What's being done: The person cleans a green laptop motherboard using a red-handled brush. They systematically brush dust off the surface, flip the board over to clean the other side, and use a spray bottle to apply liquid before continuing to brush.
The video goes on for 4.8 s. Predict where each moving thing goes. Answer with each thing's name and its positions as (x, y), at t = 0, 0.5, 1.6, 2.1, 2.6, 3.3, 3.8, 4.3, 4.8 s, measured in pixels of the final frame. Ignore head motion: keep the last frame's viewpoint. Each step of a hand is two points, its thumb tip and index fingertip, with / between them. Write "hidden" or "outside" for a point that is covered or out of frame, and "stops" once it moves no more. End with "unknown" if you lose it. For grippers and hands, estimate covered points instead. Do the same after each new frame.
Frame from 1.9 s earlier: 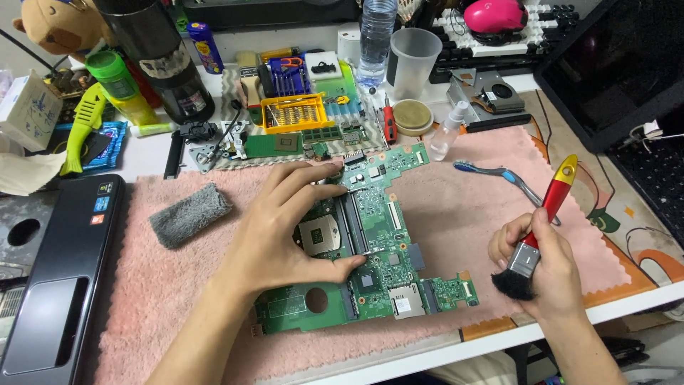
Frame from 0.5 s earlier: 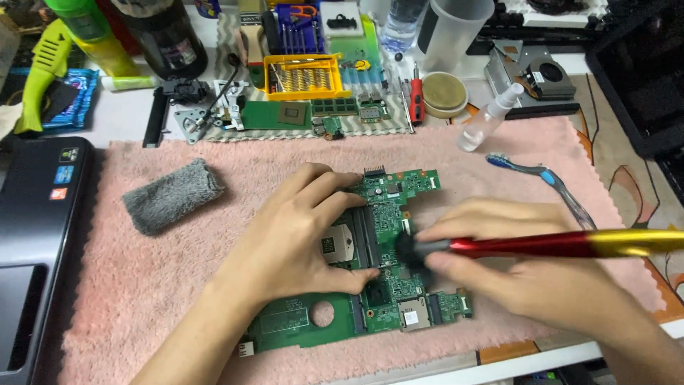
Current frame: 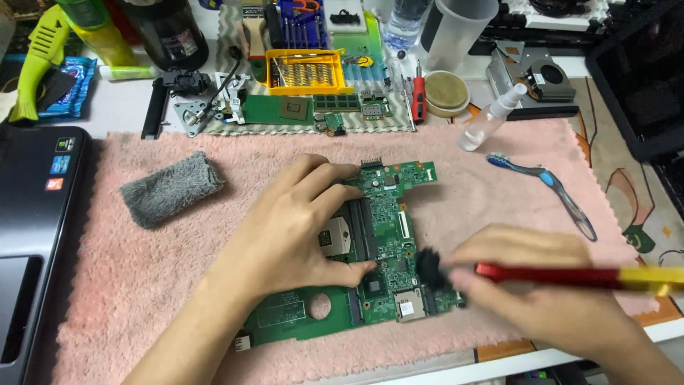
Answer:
green laptop motherboard: (355, 259) (357, 222) (384, 239) (380, 241) (372, 230) (377, 224) stops
red-handled brush with yellow tip: (550, 275) (539, 223) (523, 235) (518, 256) (501, 240) stops
small clear spray bottle: (489, 119) (489, 119) (489, 119) (489, 119) (489, 119) (387, 183) (419, 195) (442, 182) (516, 173)
left hand: (375, 272)/(356, 195) (377, 244)/(349, 163) (301, 308)/(256, 175) (306, 286)/(287, 158) (295, 276)/(287, 153) (284, 274)/(259, 128) (173, 152)/(199, 103) (183, 145)/(210, 125) (188, 146)/(217, 140)
right hand: (453, 275)/(446, 269) (516, 224)/(488, 251) (488, 266)/(484, 211) (491, 272)/(476, 247) (510, 200)/(519, 158) (376, 183)/(344, 151) (402, 198)/(375, 173) (416, 178)/(397, 159) (496, 164)/(483, 147)

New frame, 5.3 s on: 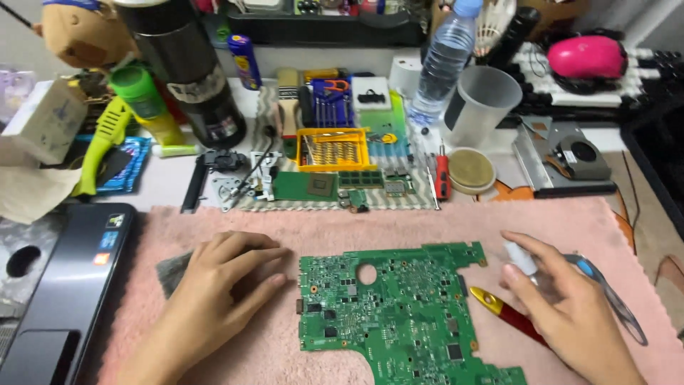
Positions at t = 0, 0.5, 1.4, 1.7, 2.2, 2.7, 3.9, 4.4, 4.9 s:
green laptop motherboard: (398, 319) (398, 319) (398, 319) (398, 319) (398, 319) (398, 319) (389, 324) (375, 314) (377, 317)
red-handled brush with yellow tip: (518, 323) (518, 323) (518, 323) (518, 323) (518, 323) (518, 323) (487, 224) (357, 219) (339, 233)
small clear spray bottle: (534, 274) (540, 274) (580, 275) (548, 253) (569, 188) (529, 200) stops
left hand: (285, 282)/(289, 255) (285, 281)/(289, 255) (292, 313)/(291, 256) (279, 342)/(292, 249) (293, 318)/(300, 248) (298, 348)/(300, 247) (303, 373)/(290, 252) (303, 369)/(289, 254) (305, 363)/(288, 253)
right hand: (508, 272)/(502, 236) (514, 273)/(509, 236) (587, 257)/(586, 237) (539, 257)/(554, 222) (562, 196)/(573, 172) (556, 233)/(549, 216) (447, 268)/(426, 249) (315, 278)/(312, 264) (289, 291)/(299, 282)

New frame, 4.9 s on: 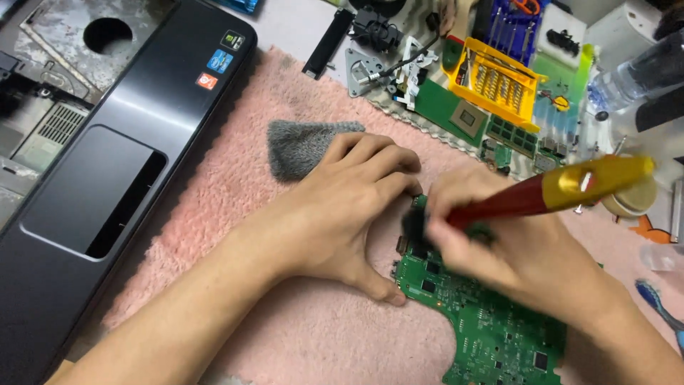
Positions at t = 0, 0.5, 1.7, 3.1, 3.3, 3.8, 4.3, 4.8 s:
green laptop motherboard: (494, 305) (490, 305) (494, 310) (510, 308) (518, 306) stops
red-handled brush with yellow tip: (518, 200) (492, 202) (515, 270) (494, 294) (513, 286) (528, 261) (564, 223) (537, 242)
left hand: (397, 312)/(420, 188) (396, 311)/(410, 187) (387, 313)/(409, 191) (387, 316)/(449, 202) (390, 309)/(449, 198) (396, 310)/(449, 194) (397, 311)/(458, 137) (397, 319)/(434, 172)
right hand: (429, 236)/(434, 230) (411, 240)/(419, 233) (418, 294)/(422, 293) (460, 284)/(473, 278) (468, 284)/(489, 274) (474, 238)/(470, 223) (490, 229)/(476, 193) (475, 229)/(469, 202)

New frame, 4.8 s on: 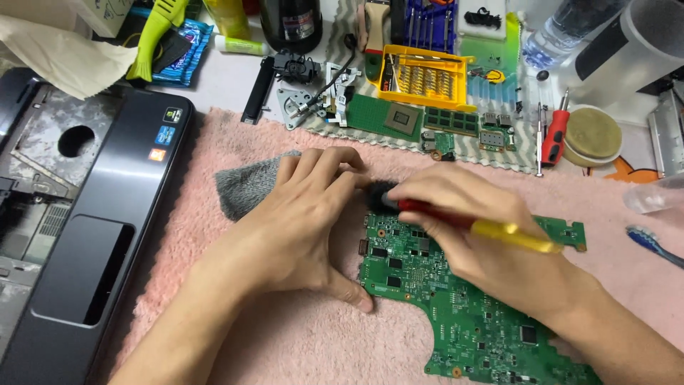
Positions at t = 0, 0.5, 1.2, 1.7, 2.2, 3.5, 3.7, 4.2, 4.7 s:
green laptop motherboard: (476, 289) (476, 292) (477, 290) (479, 296) (484, 292) (489, 319) (485, 319) (483, 316) (479, 311)
red-handled brush with yellow tip: (457, 221) (449, 233) (432, 211) (450, 221) (461, 169) (482, 210) (441, 232) (416, 300) (458, 306)
left hand: (367, 323)/(369, 177) (363, 325)/(365, 186) (363, 320)/(368, 194) (364, 320)/(369, 198) (364, 321)/(369, 197) (400, 345)/(430, 173) (366, 339)/(402, 161) (355, 320)/(400, 162) (353, 318)/(395, 174)
right hand: (401, 223)/(388, 199) (398, 238)/(379, 214) (411, 234)/(388, 218) (436, 256)/(411, 257) (431, 205)/(414, 197) (438, 263)/(420, 239) (404, 289)/(384, 280) (386, 303)/(382, 291) (423, 319)/(445, 337)

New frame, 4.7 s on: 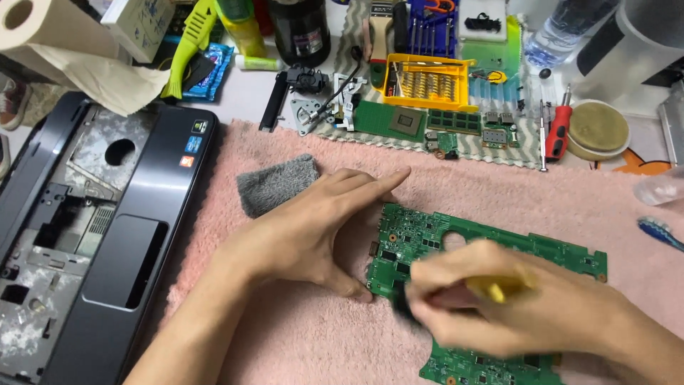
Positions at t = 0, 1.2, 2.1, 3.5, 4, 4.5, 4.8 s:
red-handled brush with yellow tip: (460, 294) (538, 182) (479, 158) (468, 203) (496, 216) (498, 198) (492, 197)
left hand: (363, 308)/(398, 173) (370, 318)/(397, 157) (368, 308)/(393, 154) (371, 309)/(413, 205) (367, 316)/(408, 211) stops
right hand: (427, 307)/(447, 323) (462, 214)/(456, 190) (459, 175)/(456, 171) (450, 248)/(439, 253) (459, 228)/(453, 223) (474, 230)/(464, 217) (466, 229)/(458, 217)

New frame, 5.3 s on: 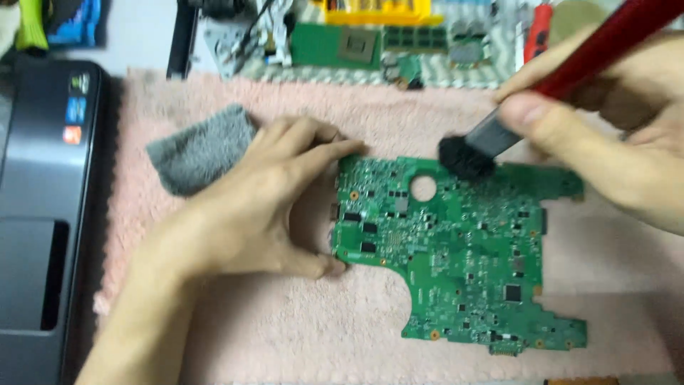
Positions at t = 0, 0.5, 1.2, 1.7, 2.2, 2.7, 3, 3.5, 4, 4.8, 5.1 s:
green laptop motherboard: (454, 248) (456, 250) (440, 236) (444, 242) (445, 245) (440, 246) (438, 243) (443, 244) (447, 242) (454, 248) (446, 248)
red-handled brush with yellow tip: (566, 80) (535, 124) (572, 153) (546, 176) (578, 161) (678, 176) (602, 196) outside (682, 217) outside (610, 245)
left hand: (339, 280)/(362, 142) (364, 281)/(372, 151) (348, 281)/(360, 153) (364, 291)/(357, 169) (357, 290)/(357, 164) (346, 290)/(358, 161) (344, 291)/(353, 162) (351, 293)/(353, 168) (350, 291)/(352, 173) (355, 290)/(350, 181) (354, 291)/(343, 184)
right hand: (512, 102)/(499, 98) (447, 139)/(448, 141) (502, 166)/(490, 175) (473, 191)/(466, 193) (506, 177)/(490, 188) (582, 196)/(570, 189) (523, 214)/(512, 226) (590, 212)/(578, 201) (563, 215)/(549, 208) (619, 232)/(605, 230) (519, 253)/(500, 237)

